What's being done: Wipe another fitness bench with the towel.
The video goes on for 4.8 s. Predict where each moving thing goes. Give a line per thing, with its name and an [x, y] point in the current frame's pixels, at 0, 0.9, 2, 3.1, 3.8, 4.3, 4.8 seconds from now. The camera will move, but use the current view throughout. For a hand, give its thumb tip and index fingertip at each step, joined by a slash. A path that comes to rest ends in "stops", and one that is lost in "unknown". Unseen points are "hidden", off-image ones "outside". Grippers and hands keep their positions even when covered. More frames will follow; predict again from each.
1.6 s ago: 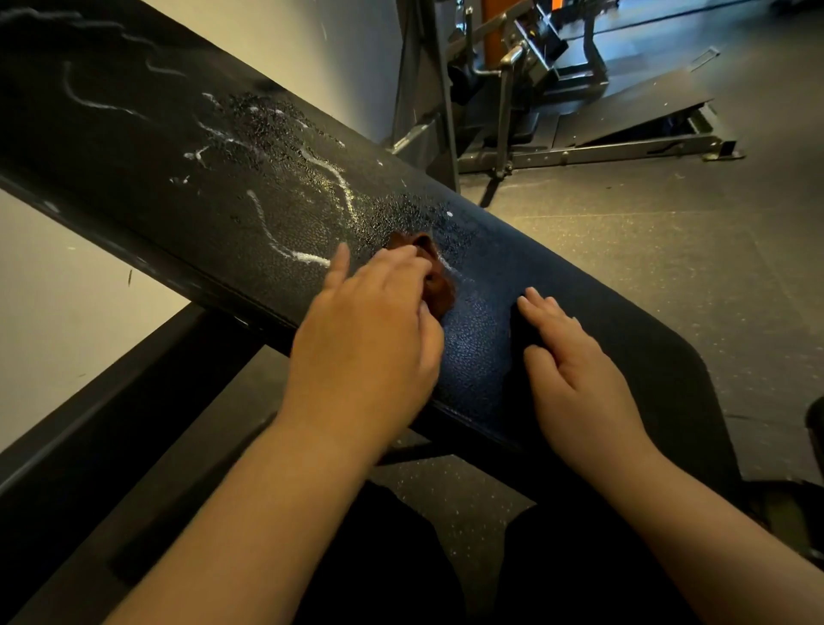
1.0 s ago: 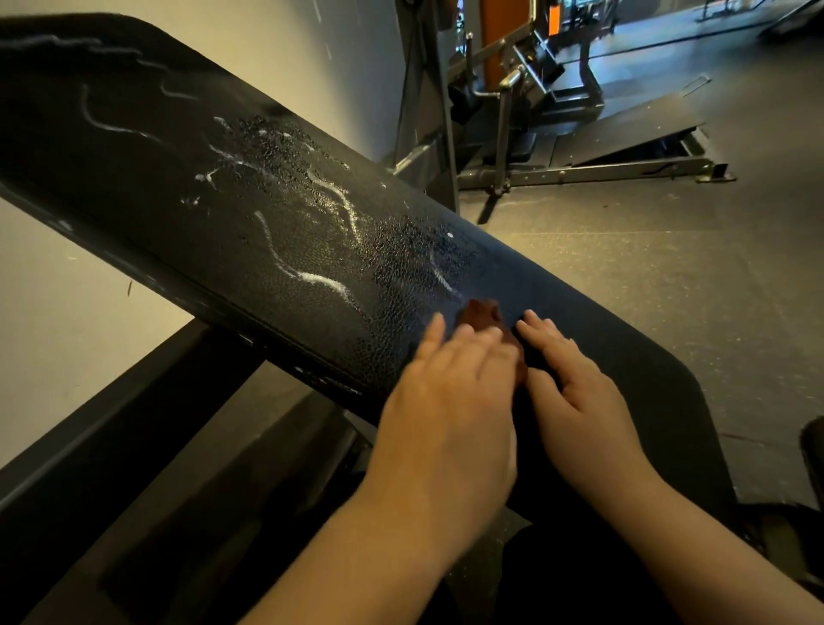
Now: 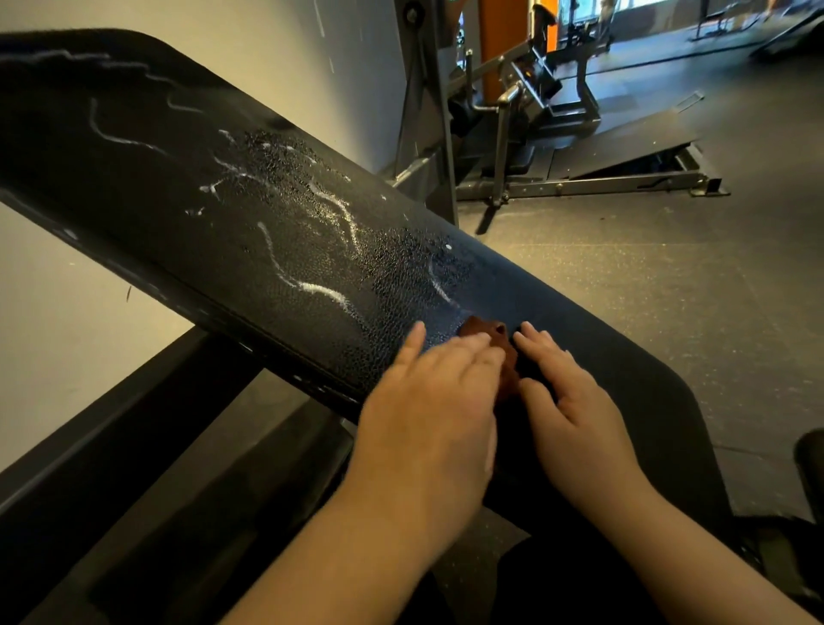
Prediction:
dark red-brown towel: [492, 345] [488, 348] [451, 354] [420, 311] [435, 288] [427, 280] [423, 304]
left hand: [476, 402]/[488, 353] [458, 404]/[476, 354] [421, 387]/[422, 343] [422, 376]/[425, 338] [435, 355]/[438, 337] [437, 353]/[440, 322] [430, 352]/[444, 334]
right hand: [524, 375]/[511, 323] [529, 379]/[509, 326] [441, 376]/[449, 313] [439, 329]/[417, 298] [451, 290]/[427, 257] [445, 287]/[420, 260] [452, 330]/[421, 301]

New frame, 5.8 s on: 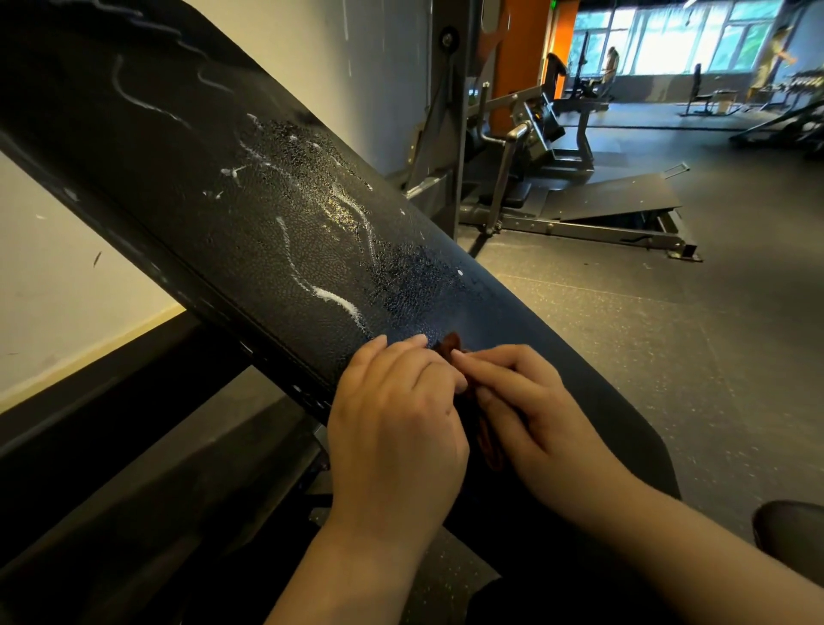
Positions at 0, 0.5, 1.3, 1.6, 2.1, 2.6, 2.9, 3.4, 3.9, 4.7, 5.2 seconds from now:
dark red-brown towel: [453, 356] [488, 357] [476, 328] [469, 307] [448, 292] [453, 298] [464, 278] [459, 272] [451, 281] [466, 267] [458, 270]
left hand: [434, 382]/[458, 385] [455, 400]/[459, 376] [465, 366]/[454, 330] [467, 369]/[451, 331] [458, 360]/[448, 318] [446, 361]/[445, 311] [444, 369]/[443, 330] [445, 369]/[439, 322] [451, 363]/[442, 323] [472, 340]/[472, 279] [452, 368]/[440, 328]
right hand: [481, 392]/[452, 355] [520, 380]/[486, 350] [502, 364]/[472, 329] [486, 323]/[466, 293] [463, 331]/[441, 305] [473, 341]/[449, 306] [472, 290]/[461, 269] [473, 285]/[456, 261] [470, 302]/[450, 275] [479, 287]/[470, 257] [465, 282]/[458, 255]

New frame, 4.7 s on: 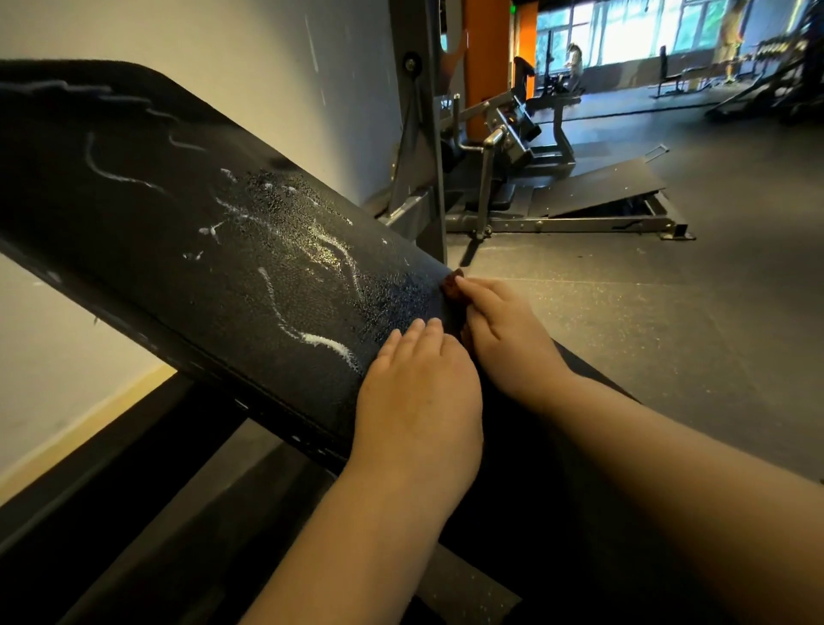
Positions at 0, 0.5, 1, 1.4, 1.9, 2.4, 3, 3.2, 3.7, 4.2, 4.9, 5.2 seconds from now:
dark red-brown towel: [453, 287] [446, 292] [432, 302] [442, 275] [425, 291] [421, 309] [425, 283] [428, 289] [439, 321] [444, 337] [477, 329] [436, 345]
left hand: [465, 364]/[458, 303] [450, 393]/[434, 354] [449, 397]/[435, 357] [442, 389]/[431, 348] [447, 387]/[442, 357] [444, 394]/[447, 369] [434, 396]/[432, 366] [449, 393]/[436, 372] [458, 412]/[444, 392] [462, 416]/[444, 392] [415, 449]/[421, 421] [395, 455]/[404, 423]
right hand: [469, 306]/[456, 277] [454, 303]/[445, 276] [450, 320]/[433, 289] [450, 284]/[440, 264] [445, 306]/[424, 280] [443, 326]/[419, 295] [447, 293]/[425, 269] [447, 298]/[427, 275] [458, 340]/[440, 305] [464, 358]/[440, 321] [485, 338]/[469, 314] [463, 361]/[434, 335]

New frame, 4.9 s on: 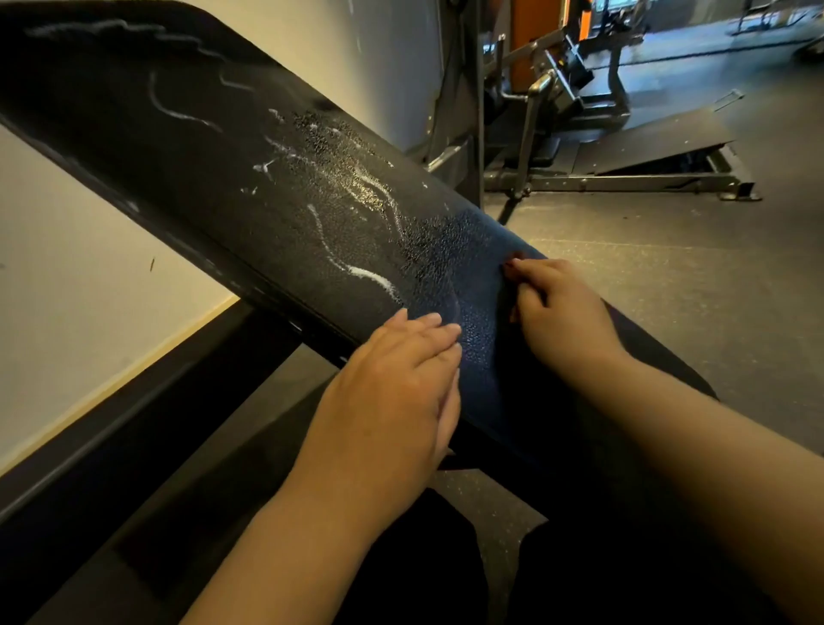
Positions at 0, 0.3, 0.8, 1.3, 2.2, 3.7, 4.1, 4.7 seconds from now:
dark red-brown towel: [514, 273] [474, 285] [484, 300] [446, 309] [428, 280] [394, 246] [436, 268] [355, 221]
left hand: [452, 374]/[457, 351] [433, 377]/[441, 352] [415, 379]/[424, 352] [447, 365]/[442, 313] [440, 319]/[427, 286] [365, 257]/[374, 231] [418, 287]/[421, 264] [333, 237]/[333, 212]
right hand: [522, 282]/[506, 259] [500, 301]/[472, 275] [504, 319]/[478, 288] [457, 308]/[441, 283] [461, 320]/[438, 258] [470, 292]/[440, 248] [464, 290]/[428, 248] [474, 294]/[444, 246]

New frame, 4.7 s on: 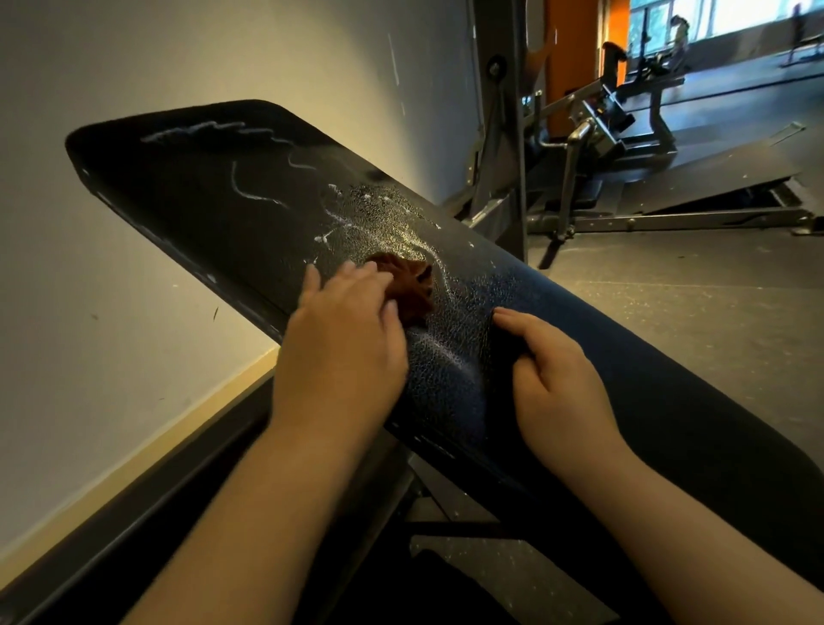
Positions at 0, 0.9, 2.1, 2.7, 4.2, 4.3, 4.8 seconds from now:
dark red-brown towel: [406, 286] [425, 300] [498, 353] [473, 334] [414, 288] [464, 323] [476, 329]
left hand: [385, 303]/[385, 278] [397, 319]/[402, 288] [493, 409]/[492, 366] [443, 356]/[449, 322] [399, 314]/[390, 278] [457, 370]/[451, 337] [469, 372]/[459, 340]
right hand: [525, 355]/[492, 307] [524, 354]/[495, 306] [526, 366]/[508, 320] [533, 366]/[512, 321] stops

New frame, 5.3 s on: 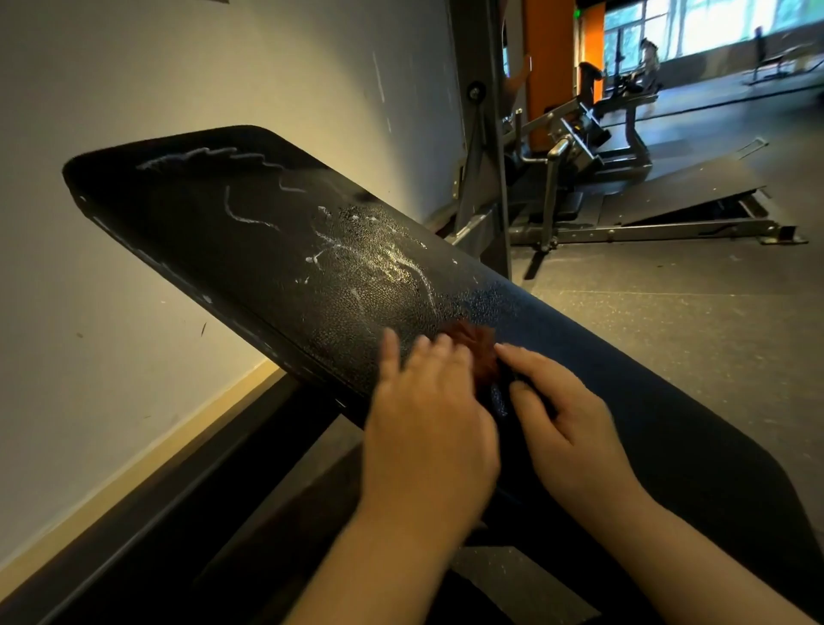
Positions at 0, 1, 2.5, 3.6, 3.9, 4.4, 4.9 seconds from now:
dark red-brown towel: [472, 349] [447, 334] [439, 371] [441, 342] [460, 318] [430, 311] [422, 299]
left hand: [468, 399]/[455, 361] [398, 397]/[396, 351] [411, 369]/[415, 336] [372, 377]/[373, 334] [388, 379]/[384, 341] [416, 348]/[419, 325] [431, 350]/[426, 336]
right hand: [518, 380]/[495, 341] [447, 333]/[435, 298] [467, 401]/[431, 368] [448, 371]/[428, 330] [473, 324]/[452, 296] [444, 329]/[423, 295] [441, 329]/[417, 299]

